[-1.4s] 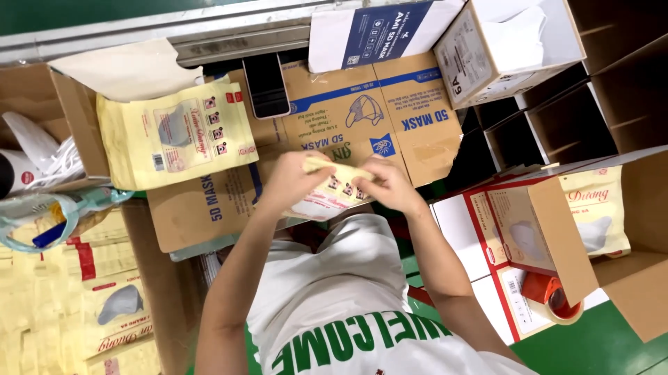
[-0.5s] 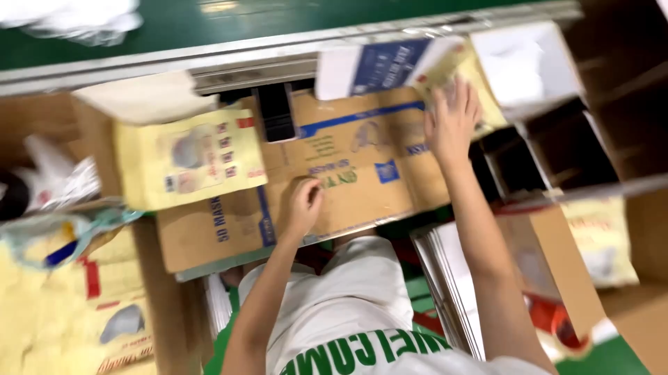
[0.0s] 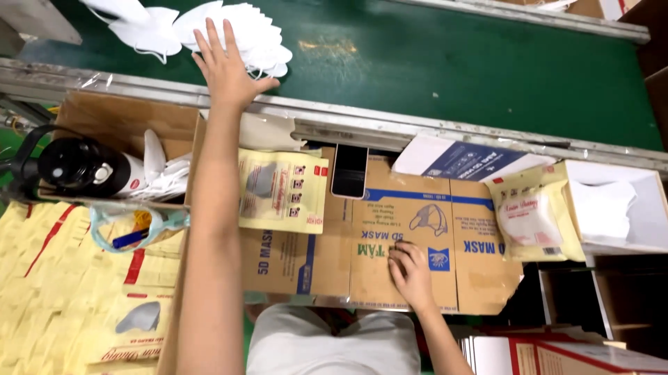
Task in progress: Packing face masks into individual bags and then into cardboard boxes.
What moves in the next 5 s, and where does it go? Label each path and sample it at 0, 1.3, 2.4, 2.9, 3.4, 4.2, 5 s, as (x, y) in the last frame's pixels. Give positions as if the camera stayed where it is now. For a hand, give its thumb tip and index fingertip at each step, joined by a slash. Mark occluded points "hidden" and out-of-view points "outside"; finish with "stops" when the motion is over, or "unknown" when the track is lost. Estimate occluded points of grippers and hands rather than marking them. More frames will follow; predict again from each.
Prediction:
yellow mask bag: (280, 191) (280, 191) (280, 191) (271, 191) (271, 188) (377, 272) (365, 276)
stack of white masks: (238, 37) (408, 232) (378, 236) (396, 238) (412, 242) (403, 282) hidden
left hand: (274, 82)/(223, 21) (374, 267)/(348, 207) (375, 253)/(367, 234) (317, 205)/(302, 193) (296, 198)/(292, 186) (377, 271)/(376, 228) (370, 248)/(373, 246)
right hand: (391, 263)/(393, 253) (401, 262)/(407, 246) (387, 256)/(386, 241) (406, 252)/(411, 242) (421, 257)/(429, 243) (403, 284)/(410, 268) (409, 290)/(404, 276)

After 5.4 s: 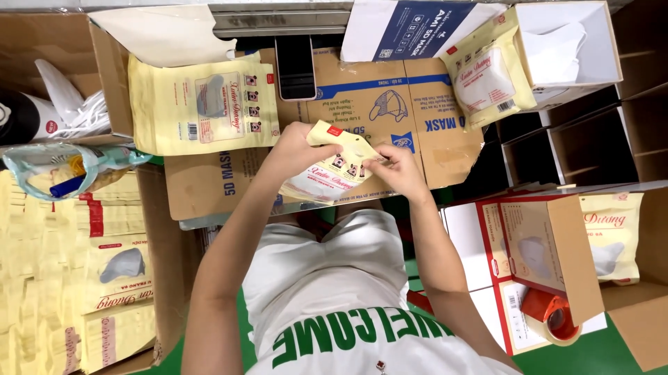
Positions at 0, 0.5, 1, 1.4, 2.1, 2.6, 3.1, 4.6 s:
yellow mask bag: (330, 165) (349, 163) (485, 66) (483, 77) stops
left hand: (338, 150)/(338, 141) (343, 141)/(345, 136) (328, 158)/(329, 153) (335, 161)/(335, 157) stops
right hand: (365, 164)/(365, 160) (386, 159)/(390, 128) (486, 77)/(495, 41) (356, 169)/(356, 161) (363, 164)/(365, 162) stops

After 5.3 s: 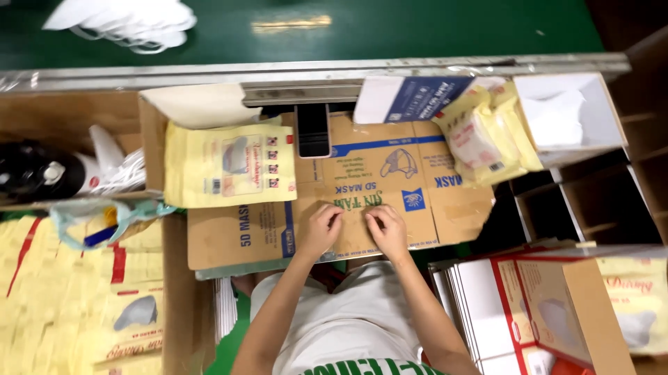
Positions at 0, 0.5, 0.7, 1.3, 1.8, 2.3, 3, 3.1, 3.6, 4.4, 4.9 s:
yellow mask bag: (234, 164) (234, 164) (234, 164) (234, 164) (234, 164) (234, 164) (234, 164) (233, 165) (228, 164) (243, 170) (312, 192)
stack of white masks: (130, 19) outside outside (350, 152) (370, 195) (360, 208) (364, 193) (360, 199) (358, 204) (408, 198) (376, 199)
left hand: (340, 215)/(340, 211) (195, 35)/outside (220, 40)/outside (331, 172)/(330, 166) (353, 212)/(326, 166) (361, 219)/(350, 180) (312, 197)/(307, 189) (280, 176)/(277, 169) (284, 171)/(269, 165) (281, 167)/(279, 172) (330, 216)/(327, 206)
right hand: (367, 216)/(370, 214) (370, 218)/(372, 217) (369, 218)/(371, 216) (388, 194)/(416, 170) (384, 206)/(386, 190) (371, 214)/(384, 181) (374, 207)/(381, 192) (373, 208)/(379, 196) (373, 214)/(379, 201) (419, 210)/(424, 197) (390, 210)/(388, 202)

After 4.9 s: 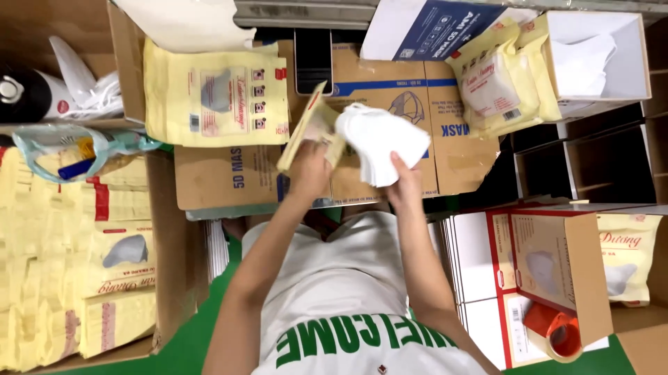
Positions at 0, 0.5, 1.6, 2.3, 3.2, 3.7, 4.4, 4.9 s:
yellow mask bag: (491, 83) (491, 83) (491, 83) (491, 83) (491, 83) (491, 83) (491, 83) (479, 94)
yellow mask bag: (311, 130) (333, 130) (348, 195) (356, 160) (464, 91) (478, 60) (485, 73) (460, 85)
stack of white masks: (382, 141) (389, 163) hidden hidden hidden hidden hidden hidden
left hand: (328, 158)/(325, 147) (359, 170)/(358, 163) (344, 163)/(346, 160) (326, 132)/(329, 127) (327, 157)/(328, 151) (328, 158)/(329, 152) (330, 159)/(331, 153) (457, 114)/(467, 53)
right hand: (393, 154)/(392, 146) (384, 162)/(405, 148) (386, 191)/(388, 171) (386, 174)/(407, 133) (424, 116)/(429, 97) (474, 64)/(497, 22) (480, 79)/(501, 42) (506, 131)/(525, 99)

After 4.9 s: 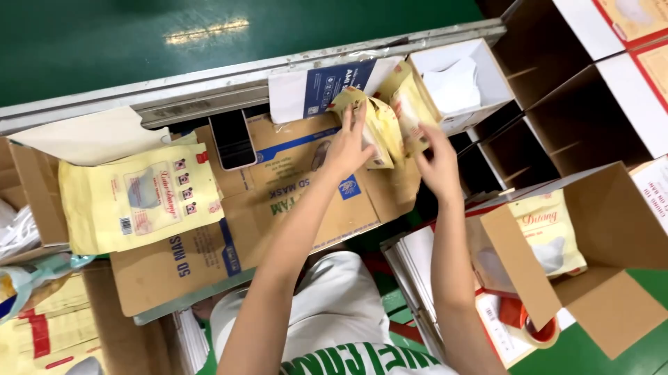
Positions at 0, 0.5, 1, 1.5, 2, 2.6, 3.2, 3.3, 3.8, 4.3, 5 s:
yellow mask bag: (386, 127) (396, 106) (392, 101) stops
yellow mask bag: (363, 127) (367, 117) (376, 118) (361, 123) stops
stack of white masks: outside outside outside outside (15, 29) (114, 24) (244, 139) (292, 146) (332, 145) (286, 164) (284, 199)
single white mask: hidden hidden hidden hidden (16, 48) (16, 48) (16, 48) (16, 48) (44, 18) hidden hidden
left hand: (373, 150)/(360, 100) (373, 135)/(365, 91) (368, 133)/(359, 97) (144, 95)/(98, 59) (46, 44)/(31, 29) (133, 51)/(128, 41) (255, 157)/(253, 155) (303, 175)/(302, 167) (97, 40)/(95, 41) (271, 196)/(227, 151) (292, 219)/(268, 184)
right hand: (416, 152)/(421, 123) (389, 128)/(395, 123) (411, 177)/(406, 174) (328, 203)/(326, 192) (323, 201)/(322, 196) (318, 204)/(315, 196) (343, 161)/(345, 144) (305, 193)/(317, 157) (345, 163)/(363, 139) (318, 179)/(319, 165) (289, 215)/(320, 164)

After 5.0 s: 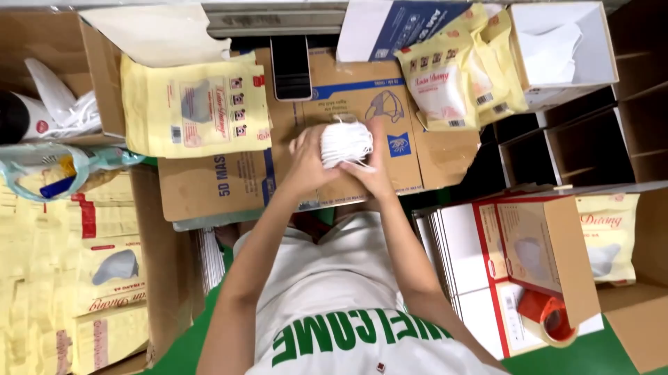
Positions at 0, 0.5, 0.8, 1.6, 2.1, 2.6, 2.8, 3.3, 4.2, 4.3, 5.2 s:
yellow mask bag: (200, 107) (200, 107) (200, 107) (200, 107) (195, 112) (200, 109) (251, 118) (314, 120) (313, 191) (316, 188) (316, 181)
stack of white masks: (345, 144) (343, 134) (347, 144) (350, 152) (345, 149) (348, 143) (345, 134) (371, 156) (352, 174) (354, 170) hidden
left hand: (340, 168)/(326, 126) (299, 153)/(286, 125) (328, 145)/(327, 129) (295, 150)/(291, 146) (249, 120)/(234, 113) (245, 110)/(238, 100) (301, 147)/(298, 140) (340, 159)/(337, 146) (332, 178)/(325, 167) (329, 178)/(320, 168) (322, 147)/(319, 156)
right hand: (341, 162)/(384, 117) (357, 151)/(365, 135) (350, 156)/(359, 142) (367, 169)/(370, 154) (359, 159)/(364, 147) (363, 161)/(369, 149) (362, 153)/(368, 134) (375, 156)/(389, 140) (365, 183)/(360, 170) (370, 176)/(366, 164) (369, 176)/(368, 161)

